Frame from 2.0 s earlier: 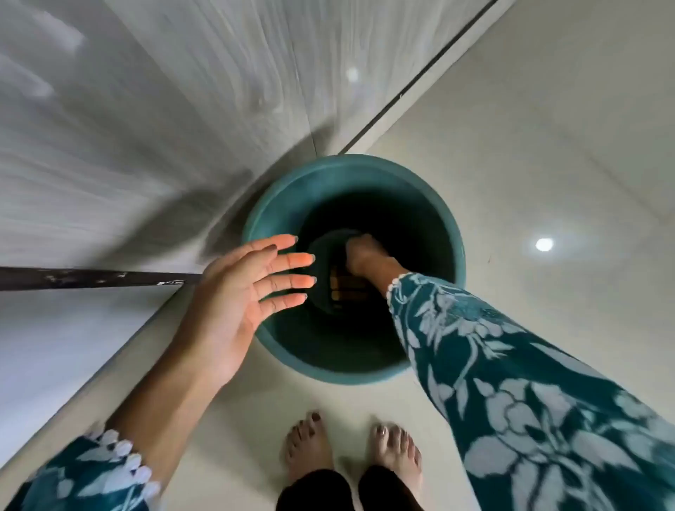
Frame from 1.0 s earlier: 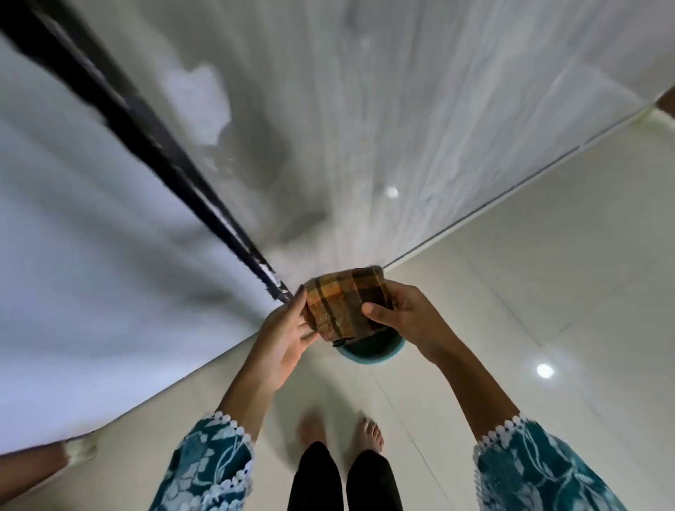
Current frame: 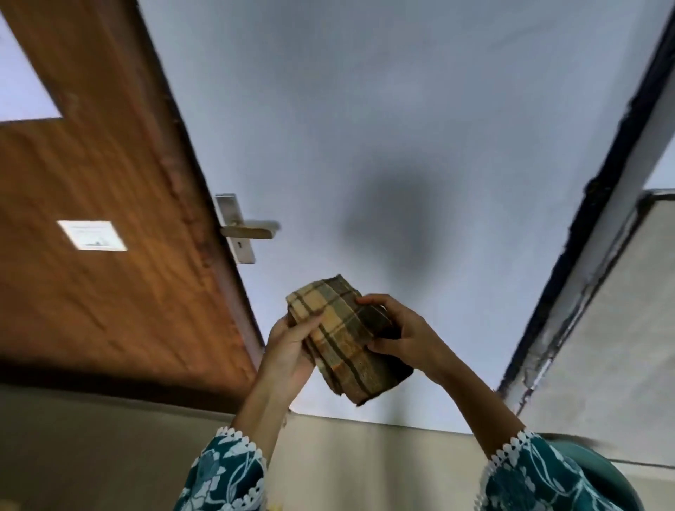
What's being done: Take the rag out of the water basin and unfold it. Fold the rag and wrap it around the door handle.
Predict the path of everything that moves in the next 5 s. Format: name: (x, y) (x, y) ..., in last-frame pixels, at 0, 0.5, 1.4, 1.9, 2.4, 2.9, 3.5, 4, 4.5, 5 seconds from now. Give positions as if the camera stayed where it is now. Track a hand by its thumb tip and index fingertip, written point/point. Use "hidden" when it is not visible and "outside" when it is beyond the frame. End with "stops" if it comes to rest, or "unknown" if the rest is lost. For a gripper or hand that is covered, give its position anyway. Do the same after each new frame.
brown and olive plaid rag: (346, 339) (306, 318) (299, 271) (280, 277) (278, 284) (281, 283) (274, 281) (261, 273) (286, 288) (268, 257)
left hand: (327, 313)/(329, 302) (318, 297)/(317, 288) (288, 255)/(280, 246) (257, 250)/(267, 253) (248, 276)/(223, 241) (241, 272)/(249, 251) (271, 282)/(268, 257) (255, 269)/(254, 258) (277, 274)/(262, 246) (264, 261)/(275, 255)
right hand: (364, 341)/(357, 304) (304, 268)/(305, 289) (267, 212)/(265, 226) (310, 259)/(284, 276) (294, 278)/(289, 248) (299, 249)/(290, 239) (266, 242)/(267, 236) (300, 252)/(305, 261) (286, 269)/(283, 267) (256, 261)/(259, 248)

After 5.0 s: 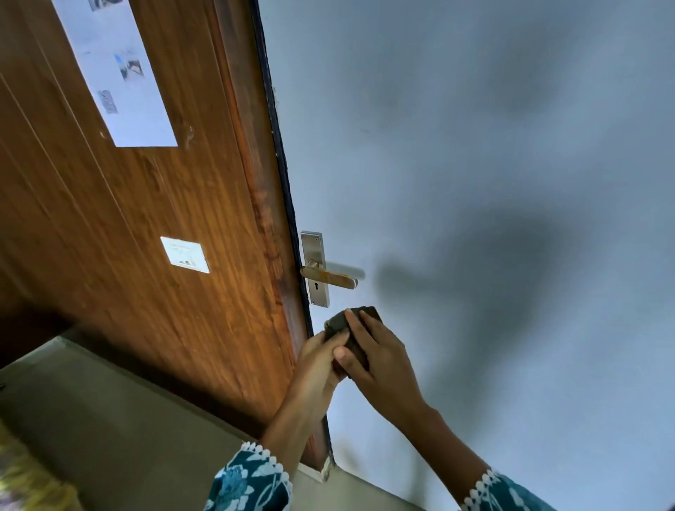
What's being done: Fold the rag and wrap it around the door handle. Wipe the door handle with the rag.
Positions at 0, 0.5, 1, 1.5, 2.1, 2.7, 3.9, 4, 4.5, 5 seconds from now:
brown and olive plaid rag: (351, 329) (329, 300) (307, 249) (321, 259) (316, 260) (319, 262) (339, 294) (339, 296) (342, 297) (309, 297)
left hand: (346, 331)/(359, 325) (308, 270)/(326, 287) (266, 238)/(255, 216) (267, 239)/(255, 215) (269, 241)/(254, 216) stops
right hand: (338, 340)/(342, 312) (324, 300)/(328, 274) (300, 267)/(300, 256) (307, 279)/(305, 271) (296, 271)/(297, 267) (296, 276)/(297, 270) (345, 284)/(348, 269) (349, 287)/(352, 273) (352, 285)/(356, 271) (325, 290)/(312, 286)

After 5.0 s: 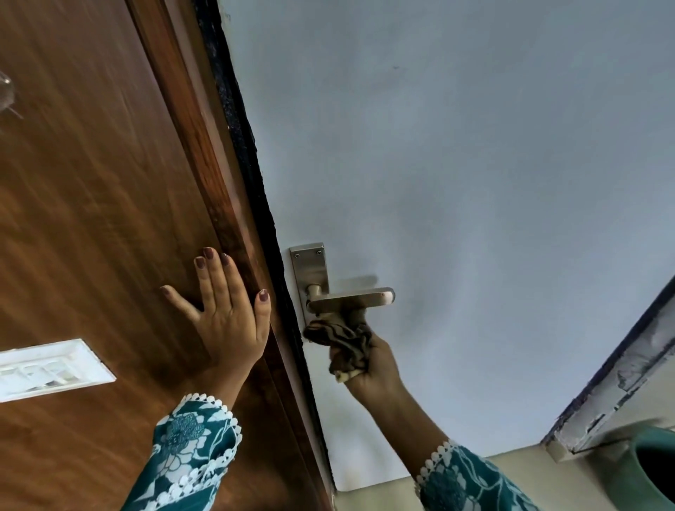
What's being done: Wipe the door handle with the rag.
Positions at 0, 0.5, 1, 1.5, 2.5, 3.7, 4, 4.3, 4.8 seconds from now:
brown and olive plaid rag: (342, 339) (318, 339) (312, 334) (314, 332) (380, 319) (364, 322) (348, 325) (339, 321) (372, 314)
left hand: (259, 286)/(221, 252) (248, 293)/(227, 256) stops
right hand: (357, 320)/(345, 322) (324, 323)/(307, 320) (307, 316)/(288, 314) (310, 319)/(289, 314) (381, 310)/(386, 293) (368, 316)/(373, 299) (350, 321)/(353, 302) (338, 316)/(342, 298) (369, 312)/(374, 290)

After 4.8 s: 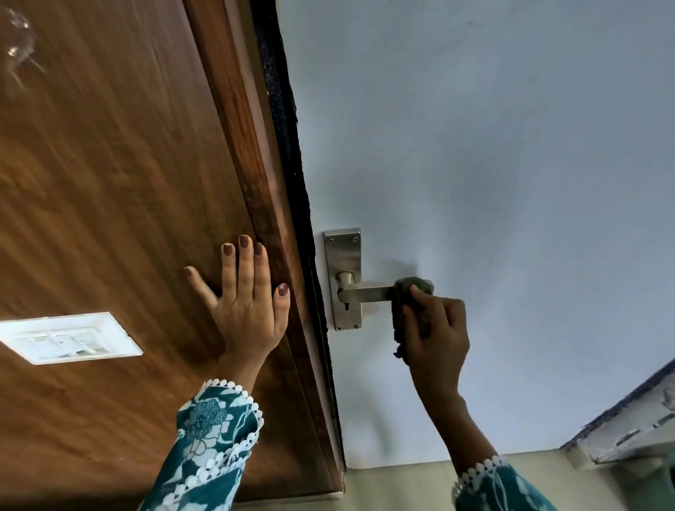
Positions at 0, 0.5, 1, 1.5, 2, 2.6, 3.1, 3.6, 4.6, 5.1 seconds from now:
brown and olive plaid rag: (407, 311) (338, 296) (409, 323) (361, 280) (366, 292) (361, 286) (404, 296) (382, 308) (367, 294) (361, 295)
right hand: (404, 308)/(411, 286) (332, 313)/(333, 297) (414, 326)/(413, 305) (342, 313)/(343, 279) (382, 309)/(380, 278) (344, 297)/(341, 279) (414, 302)/(406, 275) (381, 305)/(378, 288) (360, 299)/(356, 287) (373, 304)/(368, 275)

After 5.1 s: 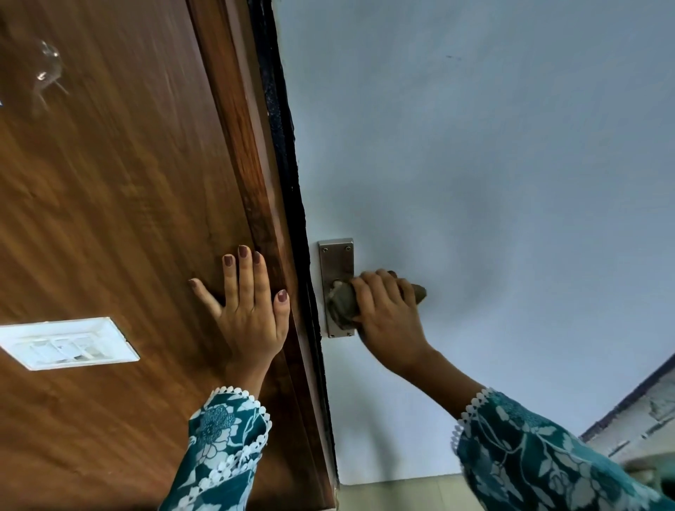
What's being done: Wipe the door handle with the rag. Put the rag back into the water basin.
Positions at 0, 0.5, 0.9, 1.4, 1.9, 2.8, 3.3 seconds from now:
brown and olive plaid rag: (353, 301) (415, 309) (462, 348) (525, 369) outside outside outside
left hand: (278, 287)/(253, 249) (277, 284)/(253, 246) (381, 336)/(366, 287) (503, 356)/(504, 357) outside outside outside
right hand: (364, 310)/(360, 283) (426, 321)/(423, 299) (463, 331)/(461, 337) (577, 346)/(533, 355) outside outside outside

